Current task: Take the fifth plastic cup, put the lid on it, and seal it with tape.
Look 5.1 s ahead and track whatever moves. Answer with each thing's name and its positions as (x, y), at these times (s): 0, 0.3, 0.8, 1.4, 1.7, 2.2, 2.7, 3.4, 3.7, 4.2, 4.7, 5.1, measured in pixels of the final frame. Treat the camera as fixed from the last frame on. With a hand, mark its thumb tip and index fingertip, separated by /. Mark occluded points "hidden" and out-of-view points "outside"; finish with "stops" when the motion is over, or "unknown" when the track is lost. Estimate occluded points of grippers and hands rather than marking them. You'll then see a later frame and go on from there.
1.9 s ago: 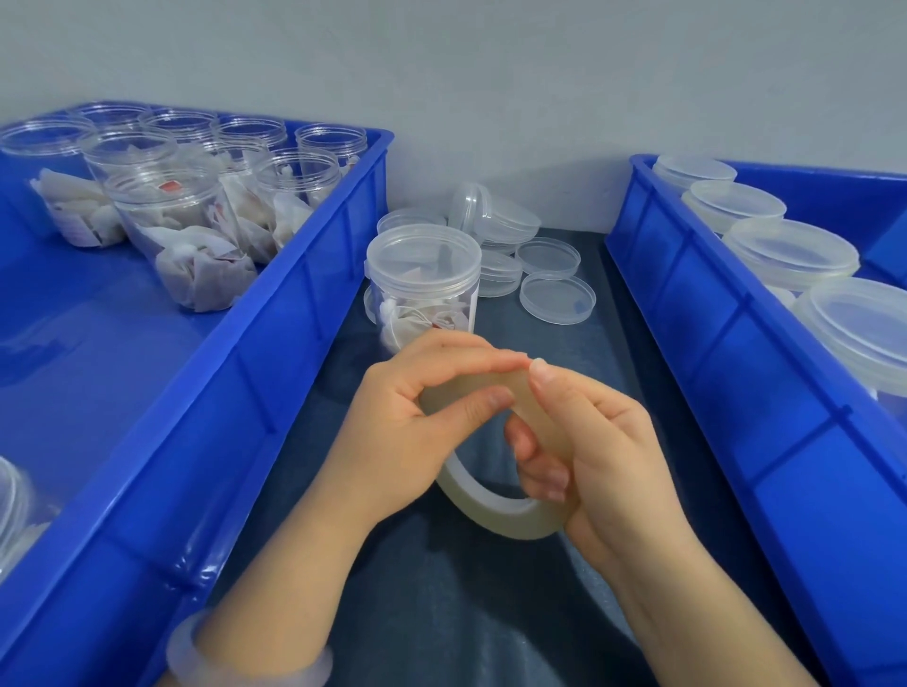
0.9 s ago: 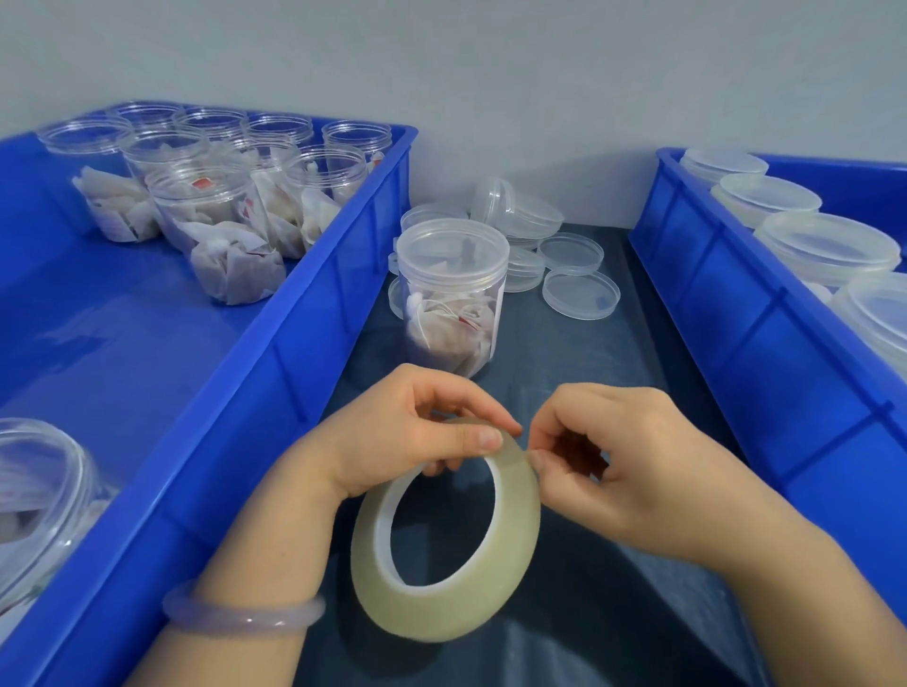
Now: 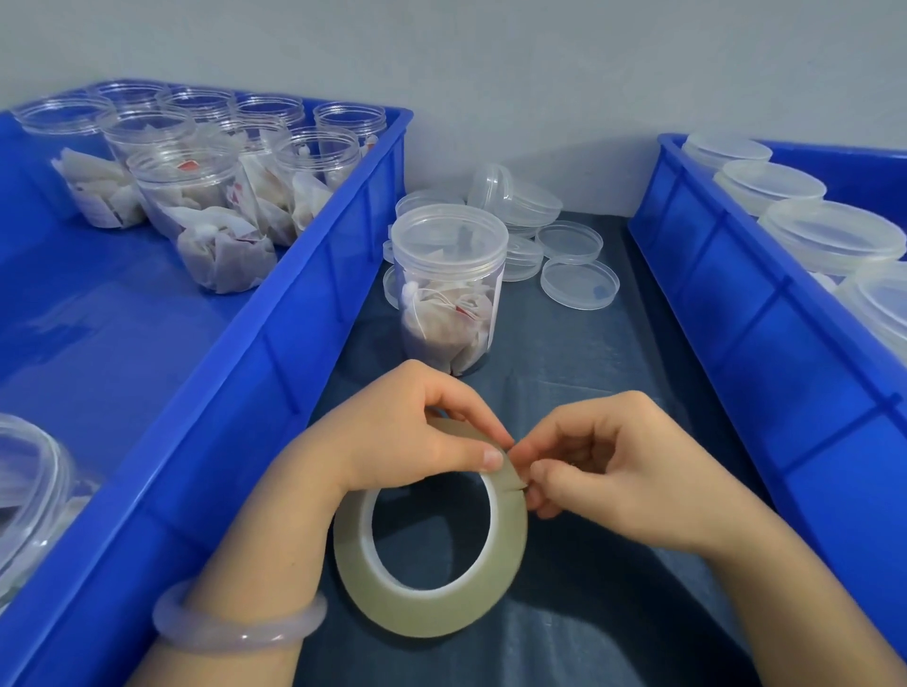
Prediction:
roll of clear tape: (431, 528) (428, 525) (535, 434) (554, 444) (547, 445) (538, 441) (532, 440) (538, 384) (574, 374) (573, 380) (583, 384) (580, 388)
left hand: (510, 460)/(527, 446) (513, 459)/(526, 441) (502, 362)/(503, 345) (526, 405)/(511, 391) (524, 405)/(501, 396) (547, 384)/(498, 332) (549, 384)/(493, 338) (513, 344)/(529, 311) (508, 359)/(522, 357) (492, 377)/(515, 369) (502, 376)/(523, 371) (496, 391)/(514, 384)
right hand: (529, 480)/(500, 470) (519, 483)/(507, 479) (538, 346)/(519, 350) (515, 380)/(507, 368) (513, 385)/(506, 371) (545, 404)/(552, 388) (499, 385)/(569, 420) (546, 390)/(521, 360) (507, 405)/(511, 365) (494, 410)/(499, 390) (502, 416)/(506, 392) (496, 421)/(500, 401)

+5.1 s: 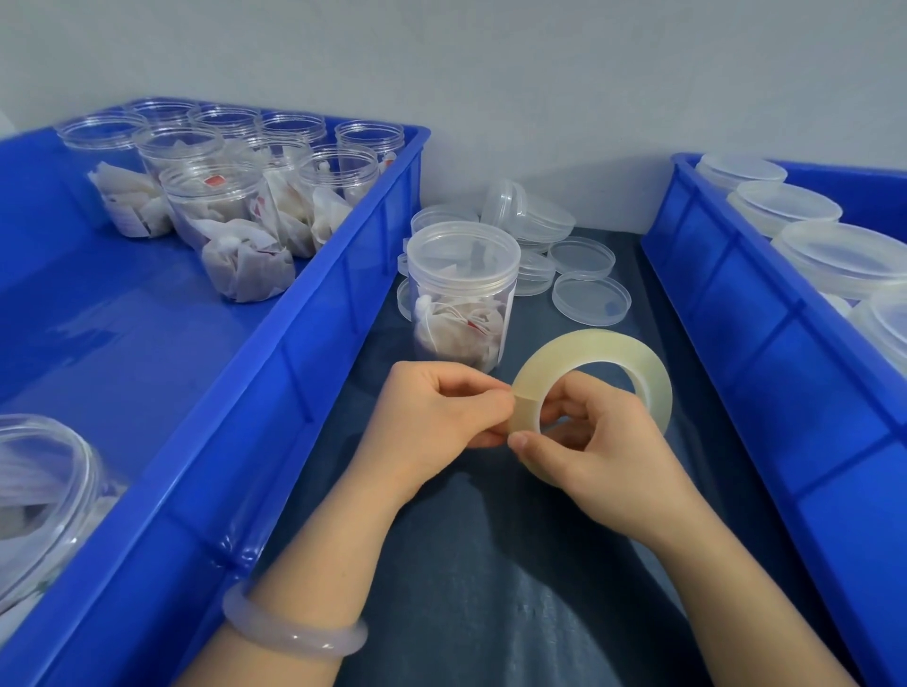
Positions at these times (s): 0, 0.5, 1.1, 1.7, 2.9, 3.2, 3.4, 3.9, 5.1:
roll of clear tape: (590, 405) (593, 404) (591, 402) (591, 397) (590, 294) (585, 328) (598, 350) (599, 394) (591, 308)
lidded plastic cup of tea bags: (462, 297) (462, 297) (462, 297) (462, 297) (468, 309) (462, 361) (467, 370) (460, 373) (455, 401)
left hand: (506, 406)/(523, 400) (510, 409)/(532, 402) (533, 404)/(537, 393) (494, 403)/(494, 388) (518, 313)/(466, 215) (485, 303)/(447, 250) (541, 357)/(464, 261) (522, 339)/(452, 267) (455, 327)/(443, 297)
right hand: (505, 435)/(509, 416) (507, 431)/(511, 416) (504, 432)/(512, 415) (503, 427)/(526, 425) (568, 301)/(554, 315) (551, 318)/(536, 332) (545, 327)/(523, 326) (517, 316)/(519, 344) (525, 309)/(523, 318)

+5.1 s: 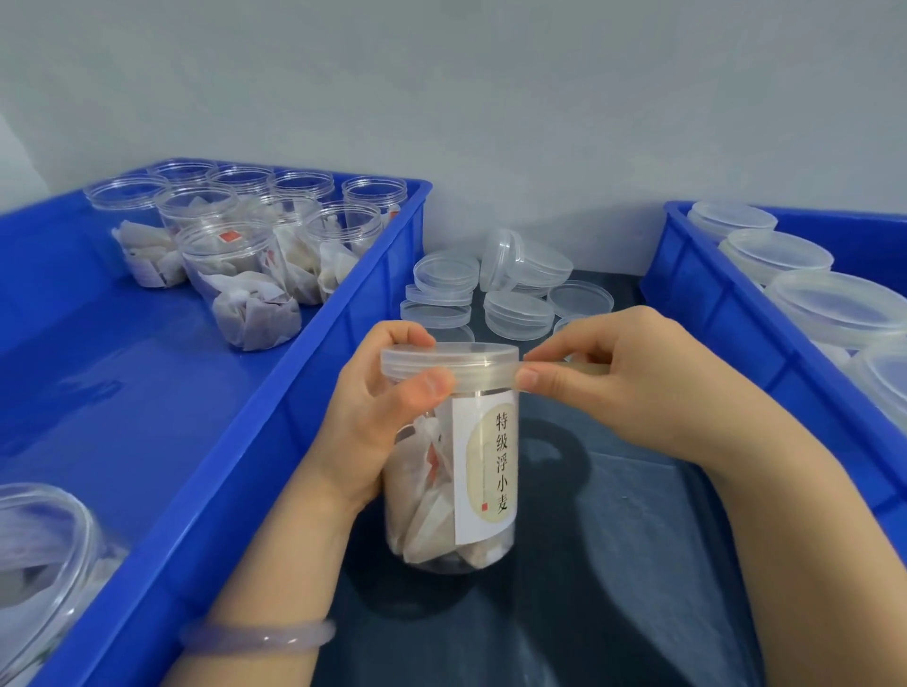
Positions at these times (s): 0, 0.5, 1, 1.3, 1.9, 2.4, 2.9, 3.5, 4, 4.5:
roll of clear tape: (581, 367) (576, 367) (552, 353) (572, 373) (569, 388) (567, 401) (569, 365) (547, 373) (562, 357) (576, 379)
lidded plastic cup of tea bags: (451, 456) (478, 429) (447, 436) (458, 455) (462, 437) (439, 438) (461, 456) (449, 422) (453, 435) (469, 457)
left hand: (448, 387)/(439, 353) (498, 411)/(444, 314) (475, 393)/(432, 317) (492, 419)/(452, 324) (517, 391)/(443, 306) (469, 368)/(420, 310) (472, 388)/(457, 335) (508, 398)/(409, 295) (481, 381)/(436, 314) (489, 422)/(460, 329)
right hand: (515, 371)/(516, 374) (525, 395)/(516, 340) (526, 369)/(522, 357) (528, 380)/(525, 377) (510, 382)/(550, 405) (517, 359)/(528, 380) (519, 358)/(503, 348) (534, 375)/(542, 407) (530, 382)/(522, 349) (514, 413)/(479, 369)

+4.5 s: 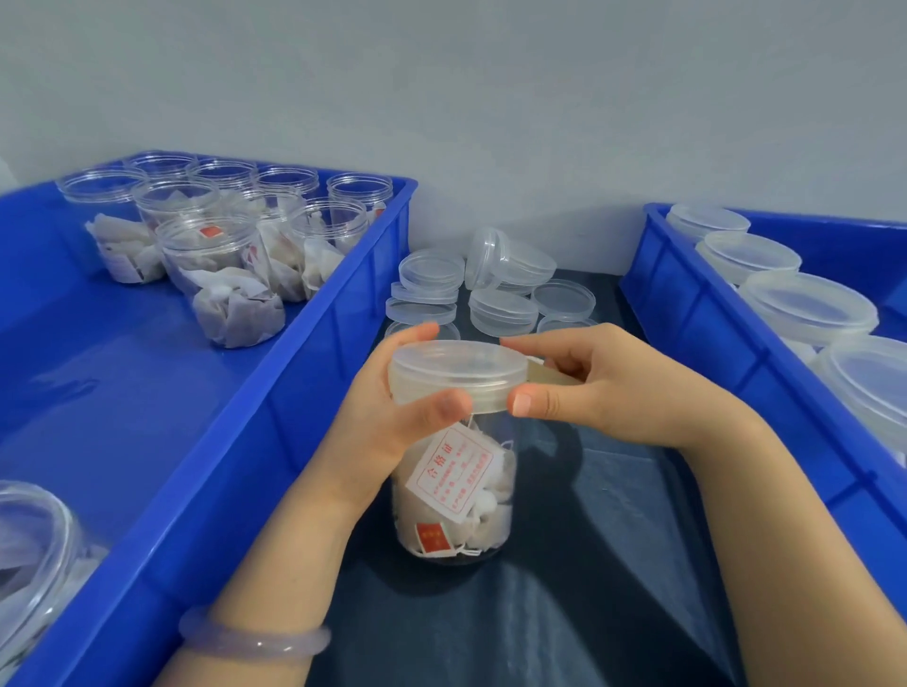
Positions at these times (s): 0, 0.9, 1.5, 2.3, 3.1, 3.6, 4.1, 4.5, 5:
roll of clear tape: (560, 373) (559, 365) (559, 361) (556, 370) (572, 363) (559, 354) (541, 373) (552, 369) (589, 392)
lidded plastic cup of tea bags: (456, 450) (436, 425) (468, 438) (423, 424) (444, 439) (458, 414) (438, 418) (441, 445) (446, 455)
left hand: (476, 414)/(447, 325) (449, 336)/(408, 301) (460, 378)/(456, 320) (440, 367)/(429, 332) (458, 377)/(468, 342) (518, 403)/(435, 318) (470, 371)/(429, 323) (475, 395)/(452, 339) (456, 385)/(449, 341)
right hand: (500, 406)/(465, 364) (505, 352)/(503, 349) (527, 375)/(511, 341) (524, 343)/(514, 338) (512, 363)/(490, 351) (514, 346)/(511, 349) (493, 408)/(461, 337) (582, 378)/(534, 331) (562, 439)/(568, 409)

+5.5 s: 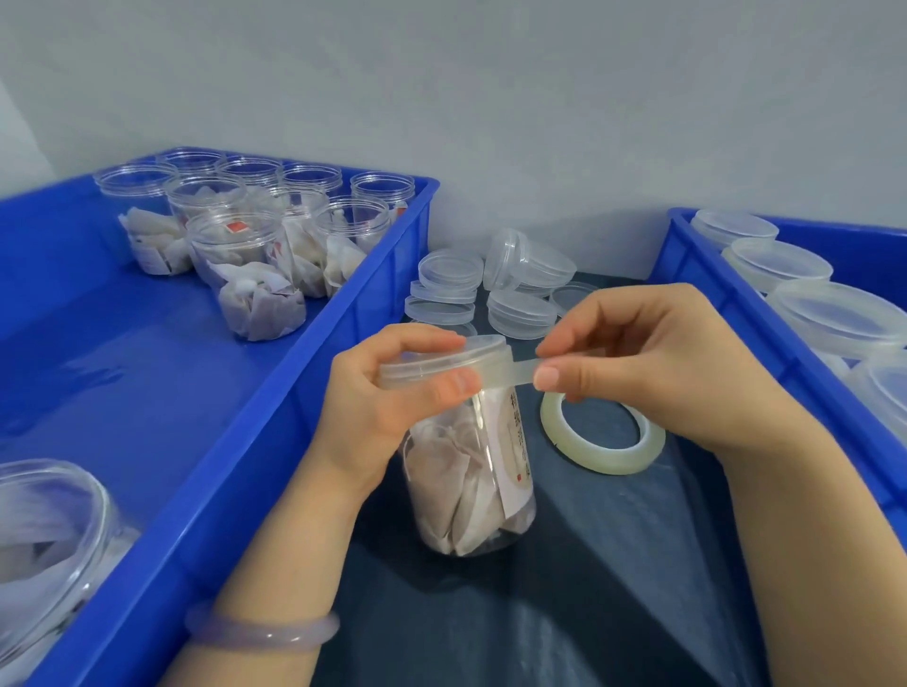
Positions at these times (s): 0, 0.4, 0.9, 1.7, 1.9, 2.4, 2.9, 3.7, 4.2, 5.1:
lidded plastic cup of tea bags: (462, 446) (468, 450) (476, 466) (487, 452) (486, 424) (487, 407) (505, 398) (506, 405) (510, 411) (516, 419)
left hand: (471, 385)/(471, 342) (476, 392)/(472, 346) (453, 402)/(462, 322) (498, 410)/(479, 322) (476, 393)/(444, 294) (440, 296)/(483, 306) (480, 264)/(521, 299) (476, 296)/(492, 319) (485, 314)/(498, 308) (466, 327)/(491, 304)
right hand: (534, 397)/(535, 366) (529, 380)/(527, 375) (539, 398)/(541, 384) (541, 415)/(487, 340) (520, 428)/(506, 334) (542, 306)/(517, 321) (559, 290)/(506, 330) (544, 294)/(528, 331) (538, 313)/(518, 313) (566, 314)/(521, 339)

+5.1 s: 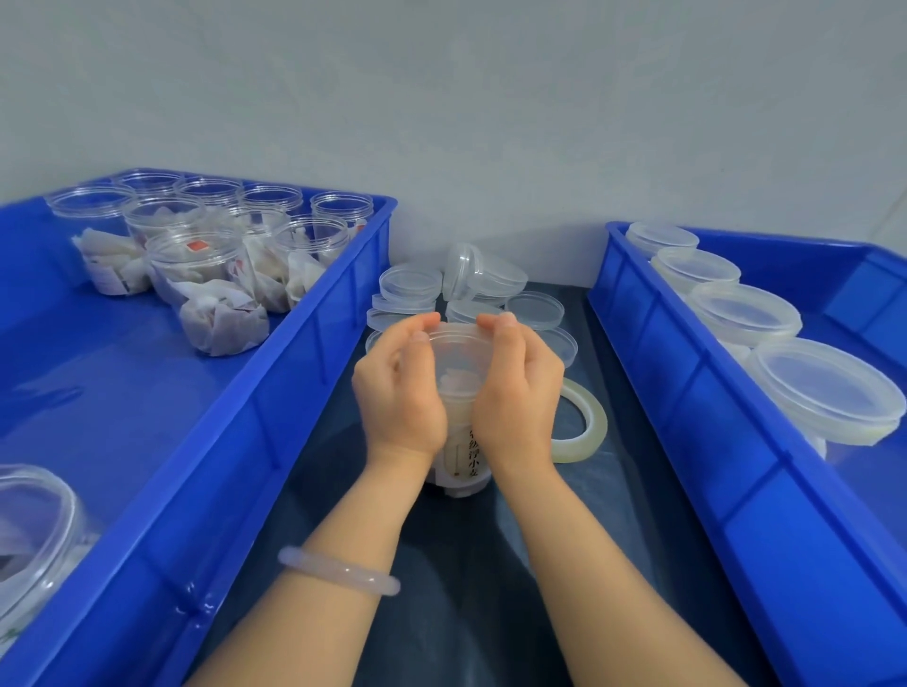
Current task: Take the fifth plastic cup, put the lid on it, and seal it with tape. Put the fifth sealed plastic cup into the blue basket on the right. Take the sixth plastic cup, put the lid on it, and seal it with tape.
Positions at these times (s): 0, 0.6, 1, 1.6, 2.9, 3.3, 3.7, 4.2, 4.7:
lidded plastic cup of tea bags: (459, 409) hidden outside outside hidden hidden (768, 373) (768, 373) hidden
open plastic cup of tea bags: (38, 559) hidden hidden hidden outside (97, 309) (408, 346) (445, 412) (450, 402)
translucent round plastic lid: (550, 347) (550, 347) (550, 347) (550, 347) (550, 347) (550, 347) (550, 347) (550, 347) (497, 300)
left hand: (417, 332)/(440, 311) outside outside (889, 439)/(893, 411) (34, 501)/(65, 505) (143, 243)/(179, 239) (411, 259)/(433, 253) (421, 311)/(458, 306) (403, 302)/(437, 310)

